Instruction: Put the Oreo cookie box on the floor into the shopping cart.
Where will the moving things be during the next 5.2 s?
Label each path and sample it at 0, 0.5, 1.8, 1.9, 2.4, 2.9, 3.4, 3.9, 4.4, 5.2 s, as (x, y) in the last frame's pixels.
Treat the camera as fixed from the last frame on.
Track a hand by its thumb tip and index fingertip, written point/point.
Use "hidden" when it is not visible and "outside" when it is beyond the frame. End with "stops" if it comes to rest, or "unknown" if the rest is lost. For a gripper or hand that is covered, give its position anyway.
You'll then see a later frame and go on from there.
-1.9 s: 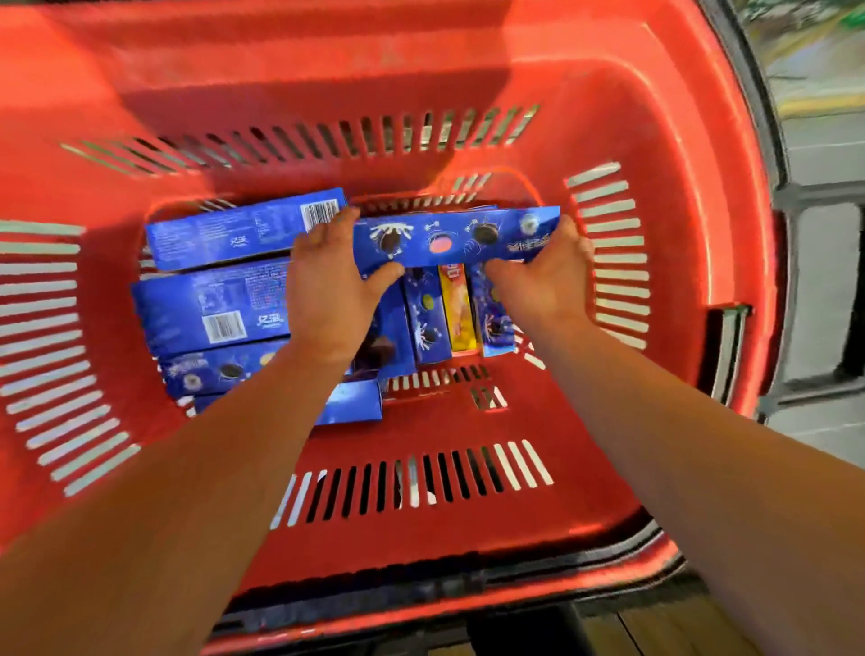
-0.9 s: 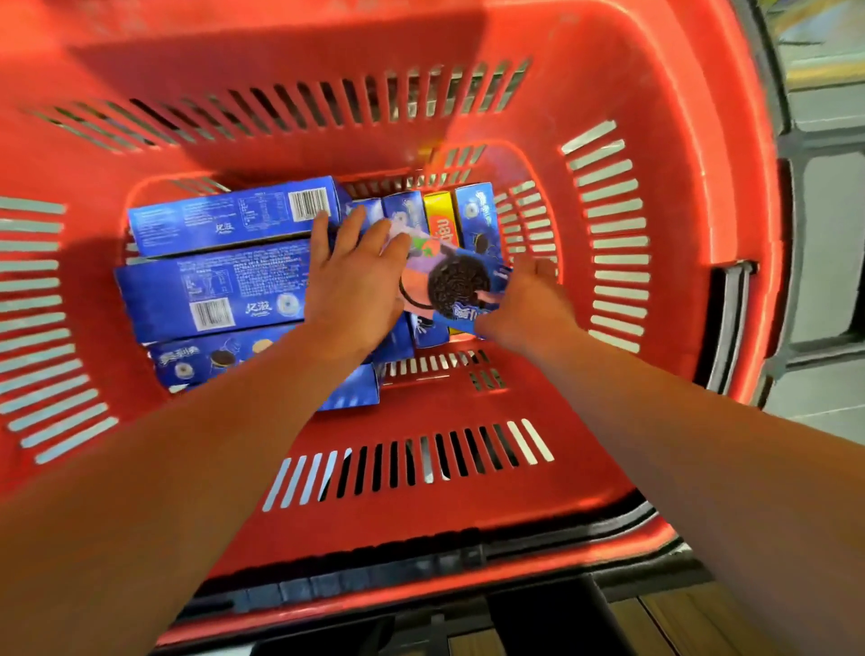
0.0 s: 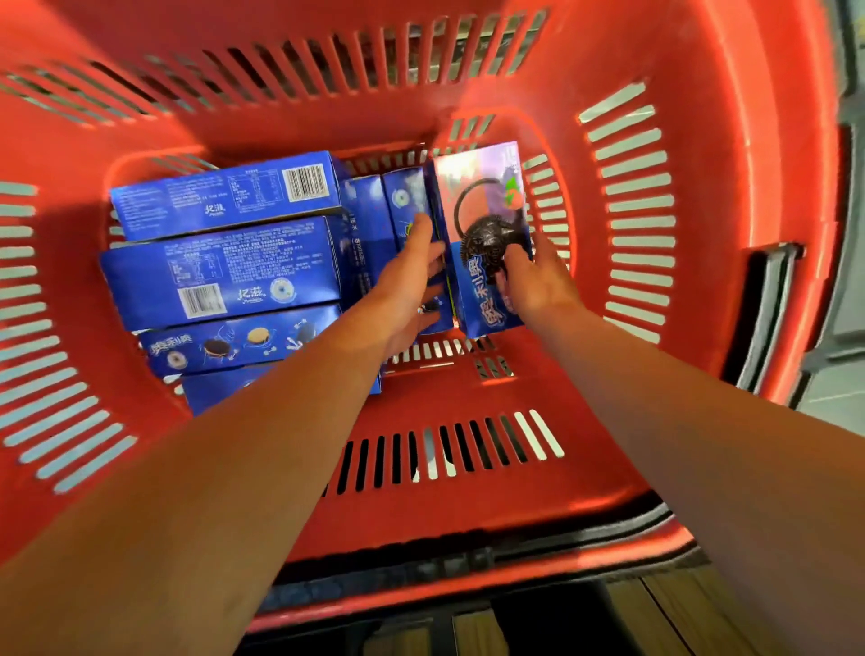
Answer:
left hand: (430, 218)/(457, 250) outside/(233, 598) unknown
right hand: (512, 251)/(512, 238) outside/(719, 596) unknown

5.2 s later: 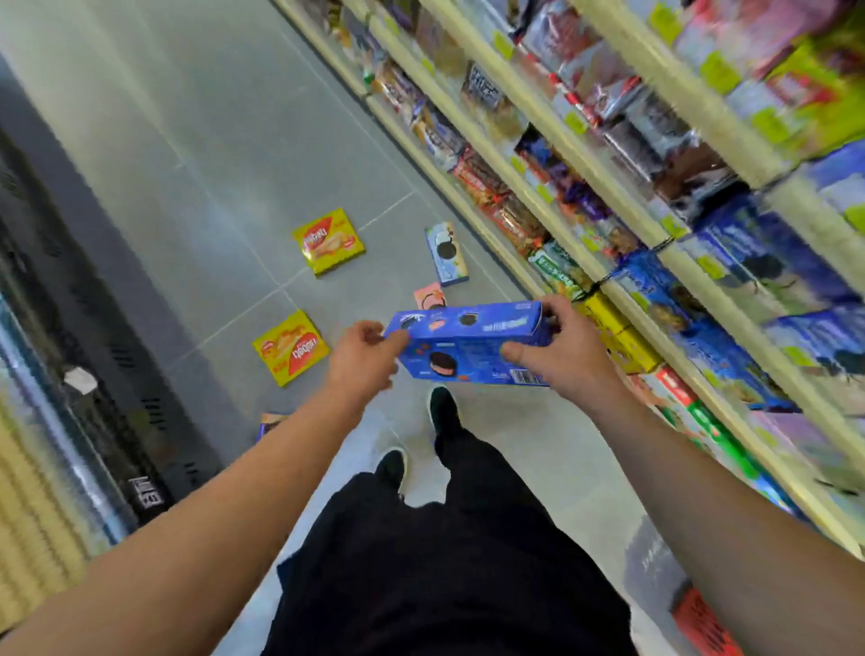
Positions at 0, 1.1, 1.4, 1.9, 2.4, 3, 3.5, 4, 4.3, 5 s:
blue and pink Oreo box: (473, 346) outside outside outside outside outside outside outside stops
left hand: (408, 334)/(390, 333) outside outside outside outside outside outside outside outside outside
right hand: (502, 351)/(524, 322) outside outside outside outside outside outside outside outside outside

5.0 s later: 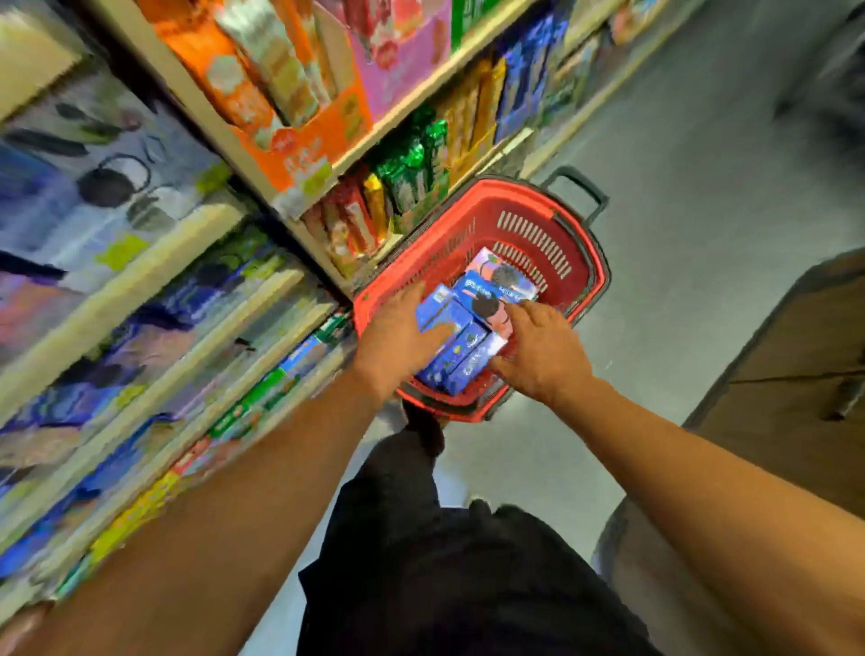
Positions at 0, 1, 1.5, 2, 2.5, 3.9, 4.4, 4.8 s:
left hand: (446, 329)/(425, 295) outside outside outside outside outside outside outside
right hand: (487, 358)/(511, 314) outside outside outside outside outside outside outside

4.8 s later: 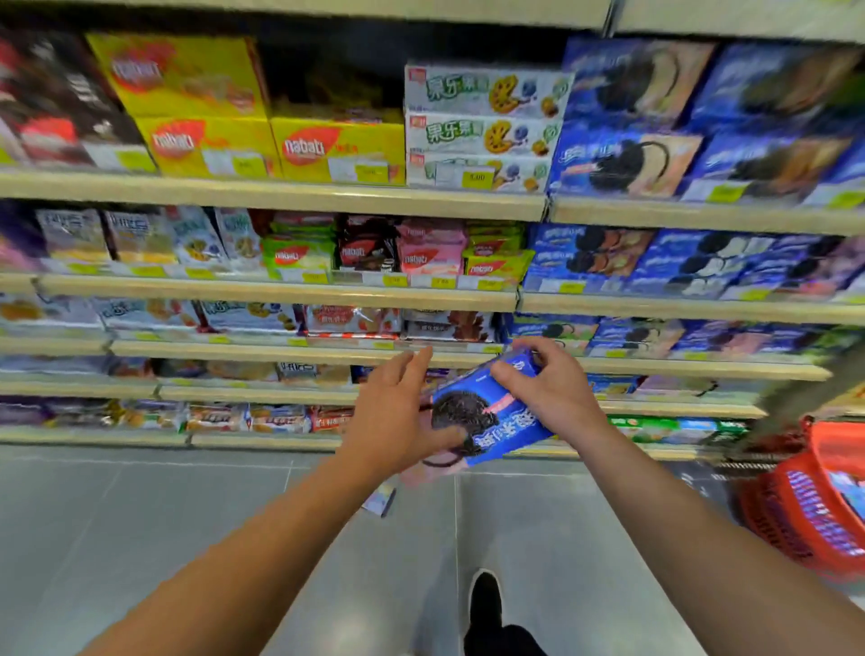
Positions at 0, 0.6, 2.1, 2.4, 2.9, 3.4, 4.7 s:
blue and pink Oreo box: (470, 419) (548, 347) outside outside outside outside outside
left hand: (468, 433)/(428, 347) (525, 335)/(512, 326) outside outside outside outside outside
right hand: (492, 366)/(507, 346) (611, 342)/(652, 309) outside outside outside outside outside

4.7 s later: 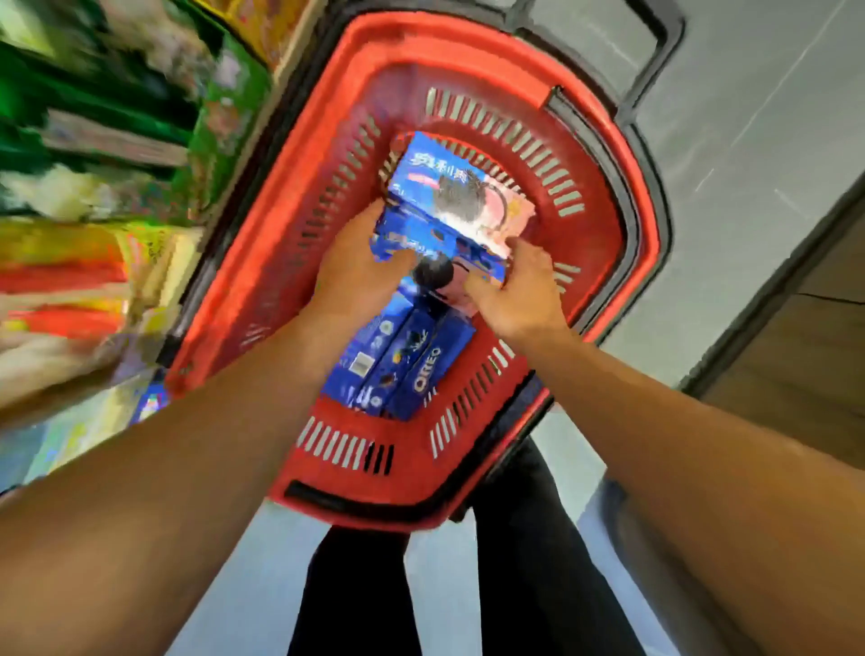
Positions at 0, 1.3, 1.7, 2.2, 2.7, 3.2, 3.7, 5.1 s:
left hand: (402, 258)/(389, 220) outside outside outside outside outside outside outside
right hand: (464, 276)/(489, 262) outside outside outside outside outside outside outside

